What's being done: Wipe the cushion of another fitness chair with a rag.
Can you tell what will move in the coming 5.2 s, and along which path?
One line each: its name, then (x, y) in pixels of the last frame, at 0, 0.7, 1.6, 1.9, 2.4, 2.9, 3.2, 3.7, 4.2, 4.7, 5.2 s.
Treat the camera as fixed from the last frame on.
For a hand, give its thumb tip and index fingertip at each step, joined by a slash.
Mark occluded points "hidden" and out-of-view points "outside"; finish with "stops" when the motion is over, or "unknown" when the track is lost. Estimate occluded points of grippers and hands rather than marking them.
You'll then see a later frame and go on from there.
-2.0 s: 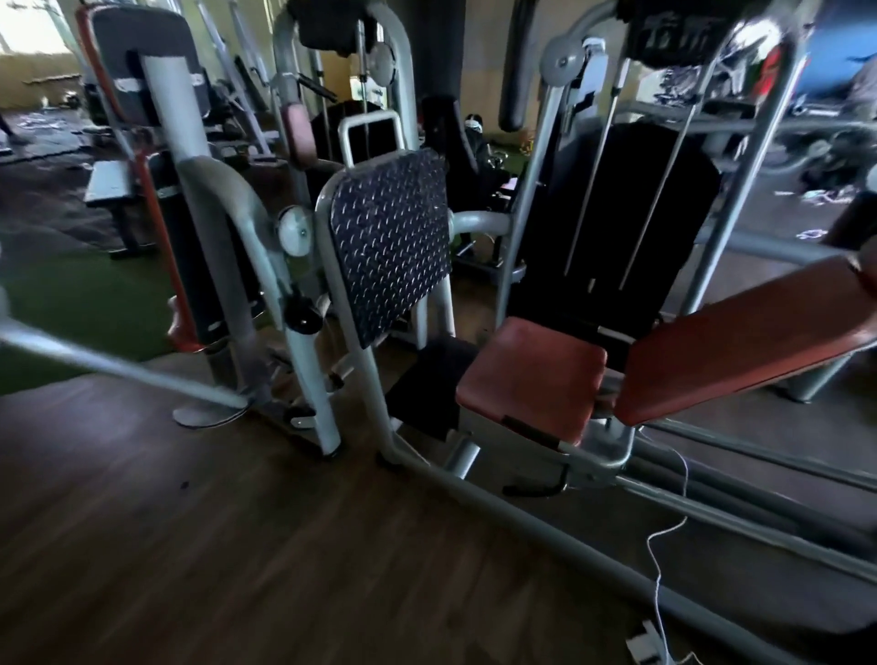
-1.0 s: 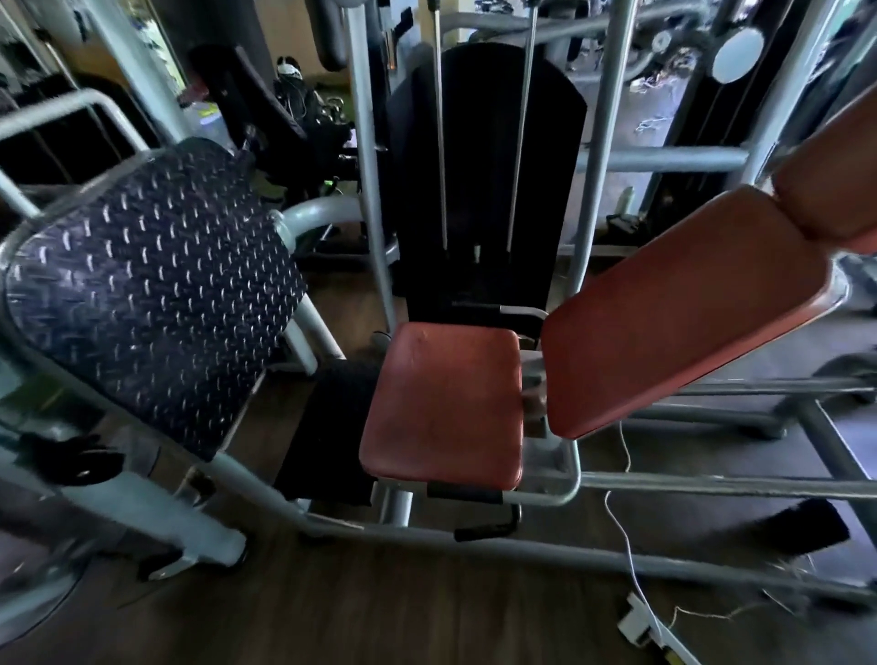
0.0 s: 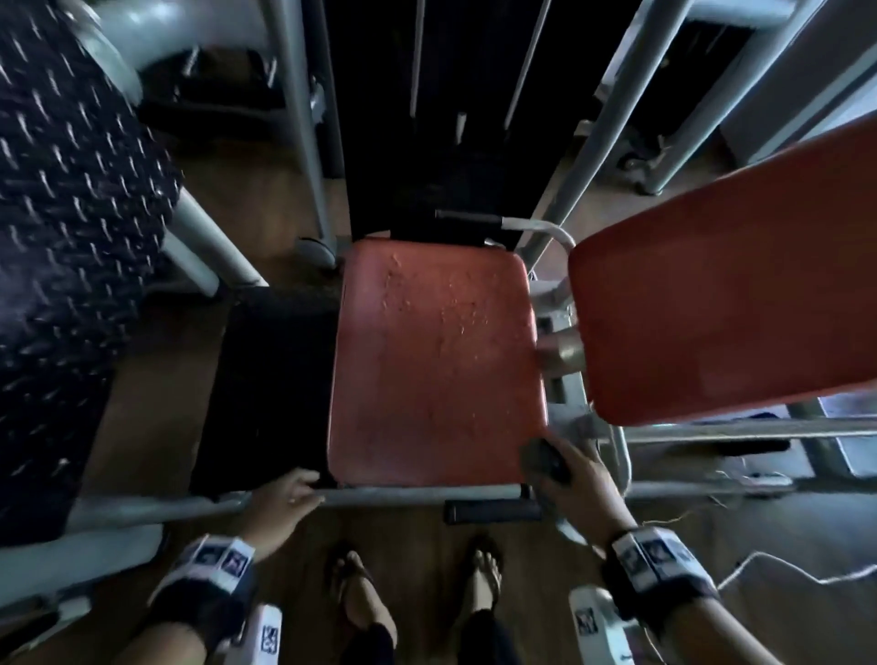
grey rag: (544, 461) (468, 408) (477, 456) (520, 459) (538, 464) (531, 428) (532, 441) (519, 435) (496, 393) (446, 448) (438, 439)
left hand: (316, 504)/(317, 486) (377, 475)/(322, 414) (373, 477)/(322, 418) (374, 476)/(321, 421) (378, 472)/(320, 423) (373, 475)/(321, 428) stops
right hand: (535, 482)/(538, 433) (470, 421)/(463, 390) (484, 494)/(476, 463) (525, 496)/(515, 464) (533, 483)/(531, 447) (524, 433)/(526, 401) (525, 448)/(526, 415) (520, 453)/(512, 417) (491, 403)/(493, 372) (454, 476)/(436, 434) (436, 450)/(431, 412)

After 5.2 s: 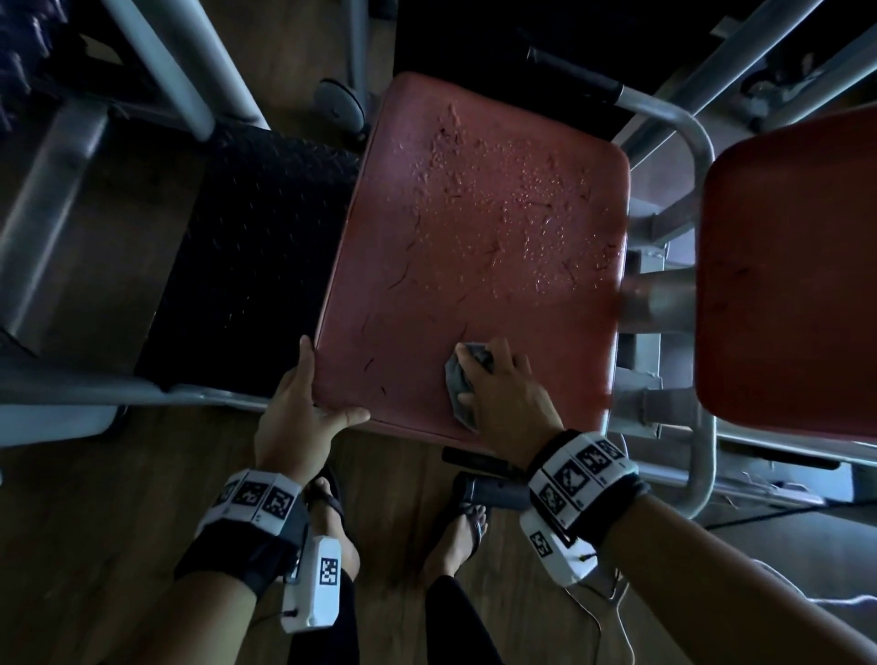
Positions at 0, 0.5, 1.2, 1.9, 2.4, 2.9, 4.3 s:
grey rag: (466, 381) (464, 365) (544, 325) (536, 335) (547, 375) (515, 355) (392, 384)
left hand: (367, 409)/(302, 336) (367, 411)/(301, 341) (366, 411)/(303, 340) (366, 409)/(304, 339) (366, 410)/(304, 338) (368, 409)/(304, 340) (330, 395)/(308, 348)
right hand: (460, 396)/(462, 342) (459, 378)/(465, 326) (571, 335)/(591, 311) (546, 328)/(571, 305) (530, 434)/(565, 382) (516, 366)/(510, 327) (390, 401)/(379, 381)

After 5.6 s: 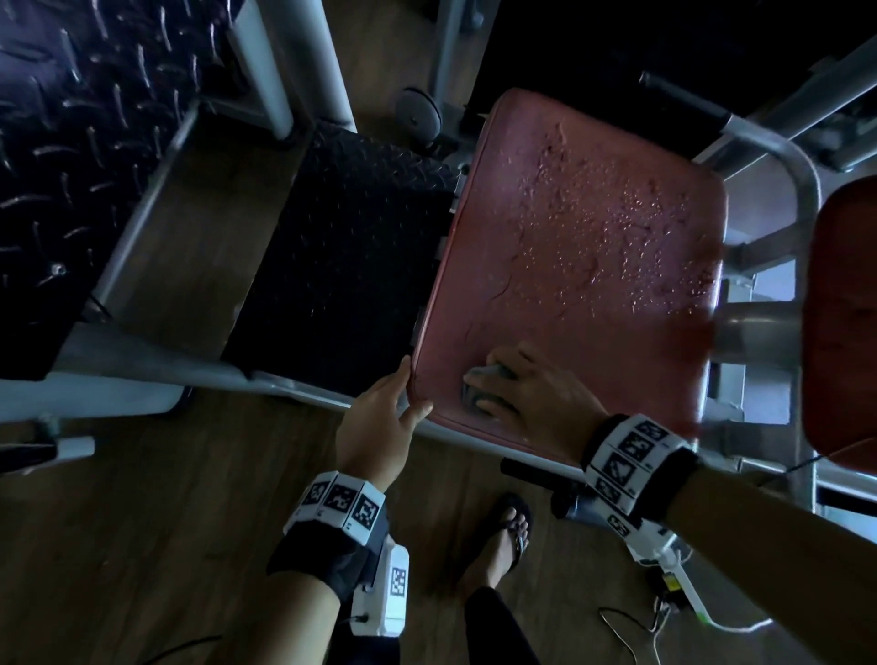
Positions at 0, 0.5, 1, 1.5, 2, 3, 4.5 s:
grey rag: (484, 388) (473, 383) (476, 331) (493, 312) (503, 305) (508, 296) (513, 244)
left hand: (428, 397)/(405, 352) (429, 398)/(409, 352) (431, 397)/(414, 352) (427, 353)/(420, 314) stops
right hand: (482, 398)/(473, 380) (473, 400)/(464, 374) (469, 340)/(468, 317) (491, 316)/(501, 297) (503, 300)/(513, 284) (512, 289)/(521, 273) (516, 247)/(528, 208)

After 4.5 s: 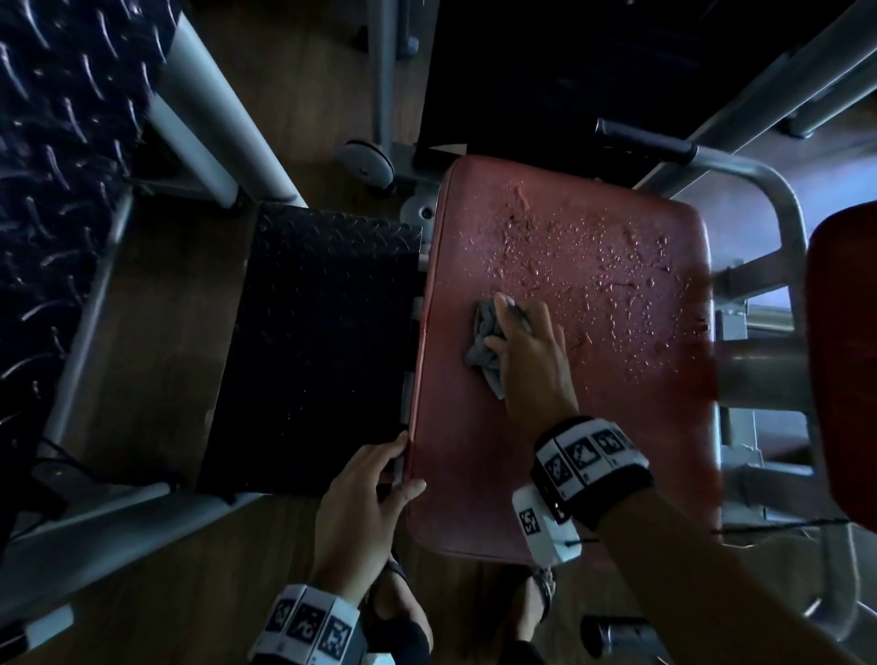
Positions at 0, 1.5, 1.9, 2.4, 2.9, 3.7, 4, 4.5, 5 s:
grey rag: (491, 339) (458, 180) (449, 226) (524, 460) (680, 481) (618, 451) (621, 474) (603, 473) (603, 472)
left hand: (420, 480)/(408, 433) (434, 469)/(408, 397) (433, 467)/(407, 395) (428, 466)/(405, 407) (540, 509)/(417, 424) stops
right hand: (494, 342)/(499, 296) (462, 193)/(458, 146) (460, 247)/(445, 198) (544, 501)/(516, 440) (689, 467)/(679, 422) (626, 489)/(626, 402) (636, 447)/(611, 432) (621, 455)/(616, 399) (628, 435)/(607, 411)

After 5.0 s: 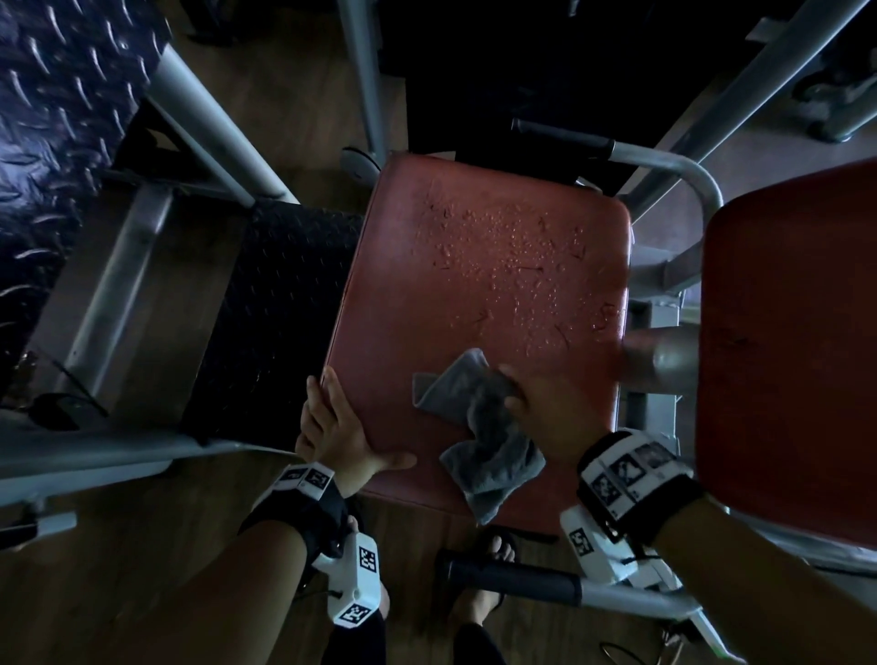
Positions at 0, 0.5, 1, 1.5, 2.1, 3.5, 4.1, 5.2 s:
grey rag: (481, 429) (451, 431) (458, 417) (462, 387) (457, 385) (531, 406) (533, 393) (608, 352)
right hand: (503, 397)/(495, 377) (467, 459)/(434, 408) (459, 437)/(443, 374) (444, 387)/(454, 325) (437, 408)/(441, 346) (519, 393)/(558, 355) (519, 376)/(551, 333) (600, 364)/(614, 344)

